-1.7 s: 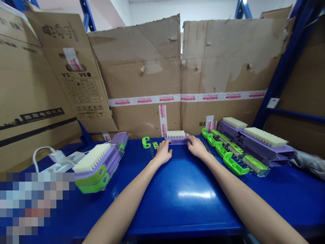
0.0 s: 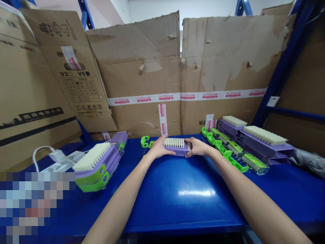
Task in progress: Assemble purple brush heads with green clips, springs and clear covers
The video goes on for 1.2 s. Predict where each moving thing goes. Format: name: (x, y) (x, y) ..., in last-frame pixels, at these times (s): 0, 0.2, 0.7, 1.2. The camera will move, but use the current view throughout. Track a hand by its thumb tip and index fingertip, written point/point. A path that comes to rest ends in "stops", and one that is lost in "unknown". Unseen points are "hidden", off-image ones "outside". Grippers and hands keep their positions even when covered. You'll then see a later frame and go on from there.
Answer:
purple brush head with white bristles: (175, 146) (173, 145) (172, 145) (167, 139)
left hand: (175, 154)/(169, 136) (172, 151)/(168, 138) (170, 148)/(169, 139) (167, 139)/(163, 135)
right hand: (187, 157)/(181, 140) (185, 155)/(179, 142) (192, 152)/(182, 144) (185, 140)/(188, 138)

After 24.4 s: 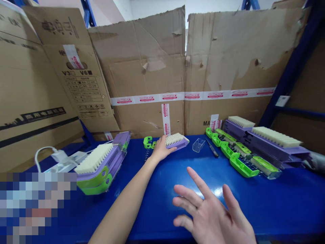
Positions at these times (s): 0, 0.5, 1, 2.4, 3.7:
left hand: (175, 149)/(169, 136) (175, 148)/(169, 136) (175, 149)/(168, 136) (175, 148)/(175, 139) (175, 148)/(168, 136)
right hand: (224, 182)/(185, 168) (182, 187)/(178, 196) (189, 138)/(188, 135) (190, 139)/(192, 132) (196, 145)/(198, 137)

